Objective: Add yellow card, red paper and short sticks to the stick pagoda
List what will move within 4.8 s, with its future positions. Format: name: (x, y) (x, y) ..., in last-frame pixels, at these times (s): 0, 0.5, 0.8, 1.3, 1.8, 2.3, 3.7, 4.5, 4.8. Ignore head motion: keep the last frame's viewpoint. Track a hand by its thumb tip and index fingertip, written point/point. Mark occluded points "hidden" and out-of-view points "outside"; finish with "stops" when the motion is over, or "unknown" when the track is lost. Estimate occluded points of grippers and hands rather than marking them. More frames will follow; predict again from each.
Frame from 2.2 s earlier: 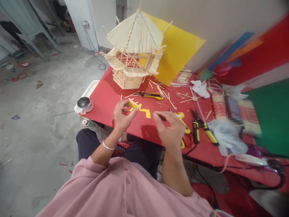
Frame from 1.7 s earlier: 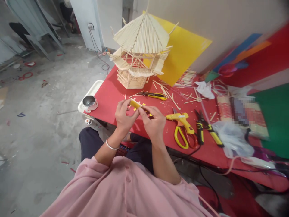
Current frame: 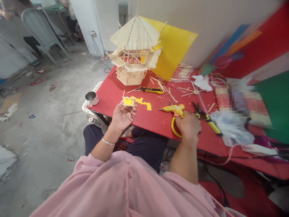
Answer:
small stick-framed yellow card panel: (129, 102) (132, 101) (130, 103) (133, 105) (133, 112) (133, 116) stops
yellow hot glue gun: (177, 110) (181, 119) stops
left hand: (123, 98)/(136, 102) (136, 105)/(131, 99) (134, 108)/(127, 99) (135, 113)/(129, 103) (130, 114)/(128, 105) (130, 118)/(128, 108) (131, 116)/(130, 108) stops
right hand: (180, 116)/(182, 113) (140, 113)/(141, 111) (135, 109)/(136, 107) (139, 111)/(138, 108) (140, 118)/(139, 116) (130, 124)/(134, 112) (133, 121)/(135, 114) stops

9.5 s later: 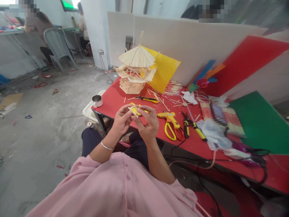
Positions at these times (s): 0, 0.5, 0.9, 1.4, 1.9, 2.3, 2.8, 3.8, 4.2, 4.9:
small stick-framed yellow card panel: (135, 111) (135, 111) (135, 111) (131, 110) (133, 114) (134, 114) (134, 113) (134, 114) (136, 117) (136, 118)
left hand: (133, 110)/(131, 106) (133, 110)/(130, 107) (132, 110)/(130, 106) (127, 106)/(129, 104) (129, 108)/(134, 105) (127, 106)/(134, 108) (131, 112)/(133, 107) (129, 109)/(137, 112) (132, 112)/(137, 113) (132, 114)/(138, 113)
right hand: (134, 116)/(135, 109) (133, 116)/(136, 108) (131, 117)/(137, 106) (134, 117)/(138, 109) (139, 115)/(137, 112) (141, 115)/(137, 114) (141, 116)/(136, 113) (146, 114)/(144, 109) (142, 114)/(141, 112) (142, 114)/(141, 113)

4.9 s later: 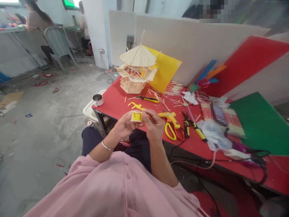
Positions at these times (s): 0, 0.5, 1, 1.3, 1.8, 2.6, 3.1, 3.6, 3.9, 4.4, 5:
small stick-framed yellow card panel: (137, 117) (136, 118) (137, 119) (133, 112) (136, 94) (140, 91) (140, 90) (140, 91) (141, 90) (141, 90) (147, 88)
left hand: (133, 113)/(139, 112) (133, 116)/(139, 113) (134, 114)/(139, 113) (128, 108)/(137, 108) (131, 92)/(139, 92) (137, 89)/(143, 89) (136, 87)/(144, 88) (137, 86)/(144, 88) (139, 87)/(144, 89) (142, 93)/(142, 92) (143, 90)/(139, 95)
right hand: (143, 113)/(142, 112) (139, 116)/(139, 111) (141, 116)/(140, 111) (136, 118)/(142, 107) (152, 94)/(148, 88) (137, 93)/(145, 87) (137, 92)/(143, 88) (139, 91)/(143, 88) (139, 91)/(144, 88) (140, 91)/(144, 88) (145, 89)/(150, 87)

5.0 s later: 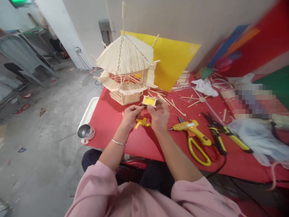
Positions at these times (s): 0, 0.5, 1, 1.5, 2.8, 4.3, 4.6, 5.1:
small stick-framed yellow card panel: (149, 101) (147, 103) (144, 102) (145, 102) (142, 102) (150, 106) (149, 105) (146, 104)
yellow hot glue gun: (190, 127) (190, 127) (190, 127) (190, 127) (190, 127) (198, 126) (182, 119) (164, 113)
left hand: (144, 105)/(139, 111) (139, 102)/(139, 107) (139, 100)/(137, 106) (137, 99)/(136, 106) (138, 102)/(136, 106) (147, 106)/(147, 110) stops
right hand: (148, 105)/(153, 98) (144, 106)/(150, 100) (144, 106)/(147, 100) (145, 105)/(148, 100) (152, 105)/(150, 100) (200, 136)/(199, 132) (173, 128)/(177, 128) (161, 123)/(164, 119)

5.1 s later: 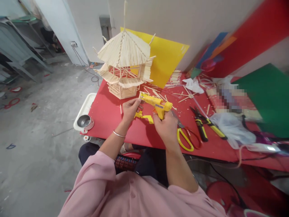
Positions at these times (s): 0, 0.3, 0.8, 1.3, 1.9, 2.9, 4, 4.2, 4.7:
yellow hot glue gun: (158, 105) (168, 107) (164, 108) (159, 107) (158, 108) (154, 105) (156, 106) (156, 106) (155, 110)
left hand: (142, 97)/(143, 100) (138, 97)/(139, 99) (138, 97)/(139, 98) (135, 95)/(135, 103) (137, 96)/(138, 100) (141, 99)/(142, 98) (141, 96)/(140, 101) (141, 96)/(140, 100) (137, 95)/(137, 101)
right hand: (155, 114)/(158, 110) (163, 116)/(166, 115) (158, 116)/(161, 116) (154, 115)/(157, 113) (152, 115)/(155, 115) (150, 113)/(154, 112) (152, 112)/(155, 114) (152, 112)/(155, 113) (151, 115)/(154, 116)

